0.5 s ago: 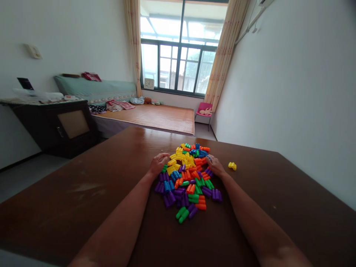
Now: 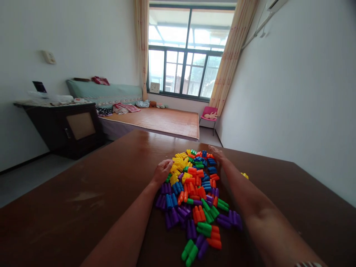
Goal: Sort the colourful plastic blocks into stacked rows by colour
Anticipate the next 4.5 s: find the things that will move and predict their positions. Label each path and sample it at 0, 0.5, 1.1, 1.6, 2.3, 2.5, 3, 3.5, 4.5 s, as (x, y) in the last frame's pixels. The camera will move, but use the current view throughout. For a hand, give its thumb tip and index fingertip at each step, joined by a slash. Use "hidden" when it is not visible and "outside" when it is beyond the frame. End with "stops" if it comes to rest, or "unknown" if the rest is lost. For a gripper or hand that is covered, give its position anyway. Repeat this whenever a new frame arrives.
yellow plastic block: (245, 176) (245, 176) (245, 176) (232, 162) stops
yellow plastic block: hidden hidden hidden hidden (177, 160) (175, 161) (246, 164) (244, 165) hidden
left hand: (172, 162)/(175, 163) (172, 162)/(175, 162) (171, 160)/(172, 160) stops

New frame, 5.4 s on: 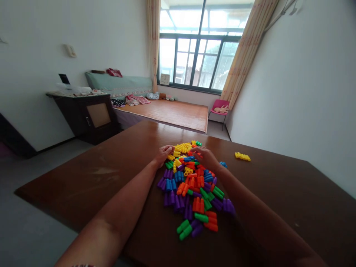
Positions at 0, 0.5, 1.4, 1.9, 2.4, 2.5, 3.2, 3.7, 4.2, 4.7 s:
yellow plastic block: (238, 155) (238, 155) (238, 155) (238, 155) (238, 155) (238, 155) (239, 172) (241, 174) stops
yellow plastic block: (246, 157) (246, 157) (246, 157) (246, 157) (246, 157) (246, 157) (246, 172) (252, 179) stops
yellow plastic block: (177, 162) (177, 163) (236, 167) (258, 163) (251, 157) (251, 159) (256, 169) (260, 179) (263, 180) (262, 185)
left hand: (174, 147)/(175, 149) (174, 148)/(176, 150) (175, 148)/(176, 149) (175, 147)/(175, 148) (175, 147)/(175, 149) (175, 147)/(175, 149) (175, 147)/(175, 147) (168, 149)/(167, 151) (168, 151)/(169, 152) (168, 152)/(171, 156)
right hand: (193, 153)/(190, 152) (176, 162)/(174, 158) (234, 168)/(238, 166) (255, 163)/(259, 163) (251, 153)/(253, 154) (246, 151)/(248, 150) (241, 166)/(246, 163) (279, 190)/(275, 183) (262, 186)/(264, 178) (270, 184)/(269, 174)

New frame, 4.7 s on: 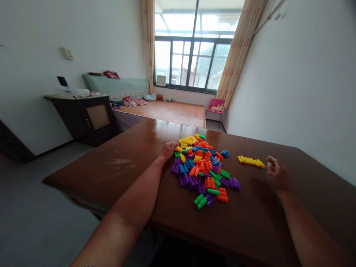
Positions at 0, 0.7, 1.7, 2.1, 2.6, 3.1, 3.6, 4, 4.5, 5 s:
yellow plastic block: (260, 164) (260, 164) (260, 164) (260, 164) (260, 164) (260, 164) (264, 162) (257, 152) (251, 150) (251, 150)
yellow plastic block: hidden (191, 146) (233, 157) (233, 157) (235, 156) (238, 155) (236, 154) (234, 148) (232, 147) (232, 147)
right hand: (267, 163)/(265, 156) (195, 145)/(192, 142) (235, 159)/(233, 155) (262, 155)/(260, 152) (237, 157)/(235, 155) (235, 152)/(234, 152) (233, 153)/(243, 150) (232, 146)/(239, 145) (255, 144)/(255, 142) (253, 143)/(253, 142)

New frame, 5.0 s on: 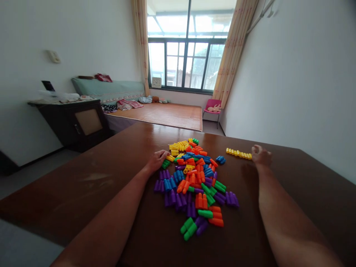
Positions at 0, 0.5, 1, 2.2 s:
yellow plastic block: (191, 141) (205, 143) (220, 145) (227, 154)
right hand: (252, 147)/(252, 146) (174, 146)/(174, 142) (216, 151)/(215, 143) (221, 145)/(218, 140)

